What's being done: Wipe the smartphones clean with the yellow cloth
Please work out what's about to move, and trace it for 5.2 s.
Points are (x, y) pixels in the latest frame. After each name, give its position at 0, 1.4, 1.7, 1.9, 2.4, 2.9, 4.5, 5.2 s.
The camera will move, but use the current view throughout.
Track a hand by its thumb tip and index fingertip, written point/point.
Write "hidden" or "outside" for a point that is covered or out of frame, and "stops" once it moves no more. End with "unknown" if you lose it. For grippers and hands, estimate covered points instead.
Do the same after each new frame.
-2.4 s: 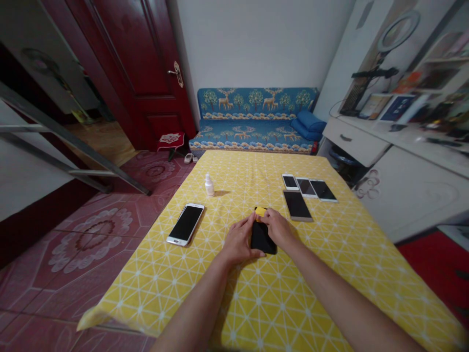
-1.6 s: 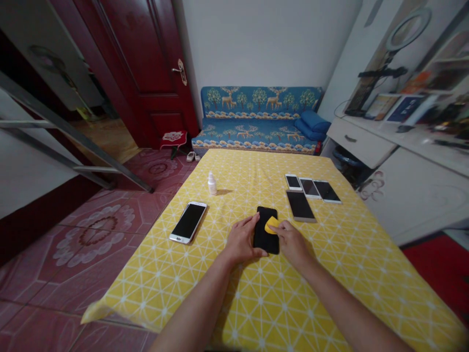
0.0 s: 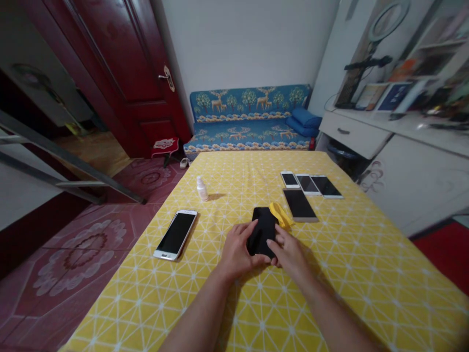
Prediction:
black smartphone: (262, 233) (327, 213) (323, 214) (321, 214) (318, 211) (317, 208) (321, 209) (321, 209)
left hand: (272, 262)/(259, 220) (250, 225)/(252, 221) (252, 228)/(253, 223) stops
right hand: (266, 239)/(269, 222) (326, 229)/(329, 216) unknown

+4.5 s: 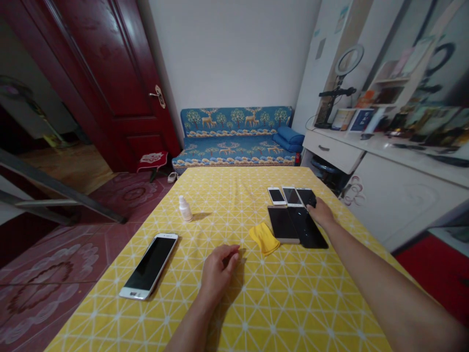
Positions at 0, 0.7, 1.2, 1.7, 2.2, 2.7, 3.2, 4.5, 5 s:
yellow cloth: (265, 238) (260, 236) (252, 244) (251, 244) (253, 243) (261, 239) (243, 257) (238, 250) (244, 242)
white smartphone with pink back: (151, 264) (151, 264) (151, 264) (155, 259) (194, 259) (250, 266) stops
left hand: (237, 254)/(240, 249) (237, 254)/(240, 248) (207, 251)/(209, 240) (162, 268)/(142, 244) (201, 270)/(184, 238) (242, 261)/(232, 242) (243, 265)/(239, 247) (243, 267)/(242, 251) (241, 265)/(227, 236)
right hand: (307, 203)/(309, 197) (261, 251)/(259, 235) (261, 250)/(255, 249) (259, 249)/(255, 249) (260, 248)/(256, 247) (265, 243)/(260, 241) (254, 261)/(241, 256) (251, 257)/(238, 251) (257, 252)/(243, 243)

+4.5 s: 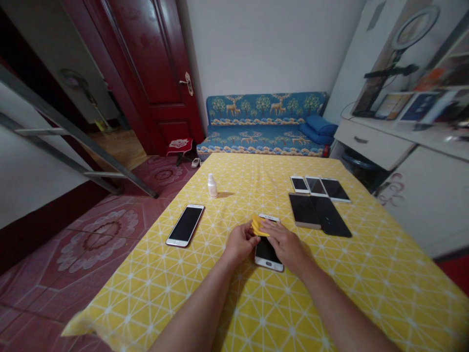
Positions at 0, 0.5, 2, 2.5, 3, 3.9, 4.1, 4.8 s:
yellow cloth: (259, 226) (264, 220) (270, 223) (262, 231) (270, 225) (256, 223) (268, 220) (262, 221)
left hand: (262, 240)/(262, 227) (260, 238)/(248, 213) (260, 237)/(246, 210) (262, 239)/(246, 211) (260, 238)/(246, 210) (260, 237)/(247, 210) (259, 237)/(247, 210) (263, 229)/(262, 225)
right hand: (271, 233)/(258, 226) (276, 230)/(263, 221) (281, 234)/(266, 224) (279, 238)/(262, 230) (283, 236)/(267, 226) (275, 231)/(259, 224) (279, 231)/(263, 222) (273, 233)/(259, 222)

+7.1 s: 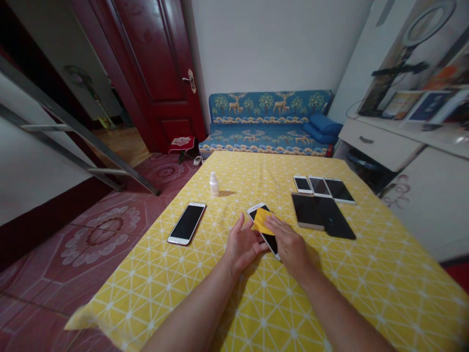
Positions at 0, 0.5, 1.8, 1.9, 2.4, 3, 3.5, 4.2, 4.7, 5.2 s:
yellow cloth: (262, 221) (267, 219) (264, 220) (268, 217) (276, 216) (266, 223) (276, 218) (273, 216) (254, 227) (255, 221)
white smartphone with pink back: (267, 233) (275, 242) (258, 240) (261, 241) (264, 242) (261, 242) (263, 246) (257, 239) stops
left hand: (245, 214)/(264, 217) (257, 219)/(273, 225) (263, 227)/(264, 223) (266, 229)/(266, 223) (270, 233)/(271, 228) (267, 231)/(267, 231) (268, 232)/(275, 239) (256, 223)/(274, 224) (249, 218)/(263, 220) (245, 215)/(264, 214)
right hand: (278, 234)/(261, 222) (279, 232)/(264, 219) (281, 237)/(268, 222) (283, 236)/(271, 221) (289, 231)/(277, 216) (284, 238)/(269, 224) (293, 232)/(279, 215) (286, 228)/(277, 210) (269, 241)/(252, 229) (261, 242)/(254, 222)

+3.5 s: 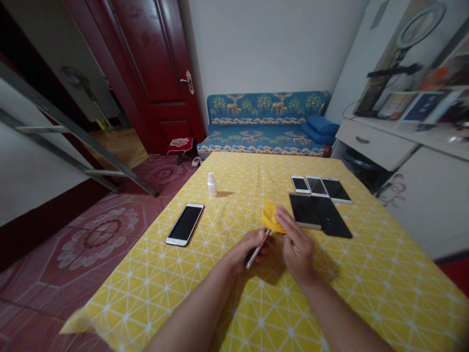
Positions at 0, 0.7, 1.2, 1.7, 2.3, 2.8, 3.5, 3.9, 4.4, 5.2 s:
yellow cloth: (273, 217) (271, 215) (252, 227) (252, 221) (245, 225) (254, 218) (244, 233) (258, 219) (258, 216) (245, 236)
white smartphone with pink back: (260, 245) (255, 239) (254, 237) (253, 237) (258, 235) (250, 232) (243, 224) (253, 235) (257, 245) (247, 223)
left hand: (265, 231)/(272, 238) (253, 222)/(271, 224) (247, 218)/(261, 219) (242, 215)/(262, 214) (240, 214)/(269, 219) (231, 212)/(259, 214) (225, 212)/(252, 210) (231, 213)/(262, 215) (237, 213)/(269, 220) (235, 214)/(253, 212)
right hand: (290, 231)/(276, 215) (283, 228)/(274, 209) (266, 240)/(249, 229) (258, 242)/(251, 222) (247, 258)/(245, 224) (253, 246)/(256, 215) (244, 269)/(240, 233) (257, 241)/(258, 215) (257, 237)/(257, 213) (255, 250)/(244, 233)

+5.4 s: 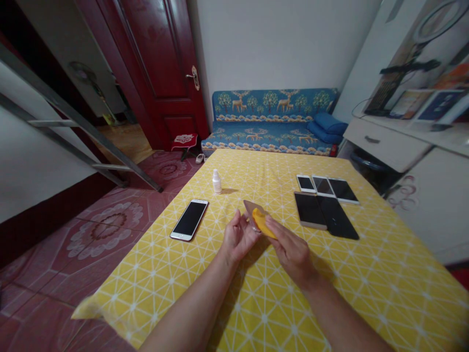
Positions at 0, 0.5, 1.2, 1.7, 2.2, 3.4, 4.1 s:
yellow cloth: (262, 223) (302, 228) (300, 215) (300, 214) (295, 223) (266, 223) (288, 204)
white smartphone with pink back: (254, 215) (284, 214) (279, 228) (277, 225) (273, 219) (253, 208) (271, 229)
left hand: (242, 209)/(258, 206) (250, 209)/(250, 200) (272, 227)/(276, 220) (266, 223)/(269, 217) (262, 219)/(265, 212) (250, 211)/(249, 206) (268, 226)/(272, 223)
right hand: (273, 238)/(266, 221) (311, 218)/(305, 221) (304, 221)/(301, 209) (306, 222)/(300, 208) (301, 222)/(298, 207) (272, 234)/(267, 215) (292, 224)/(290, 206)

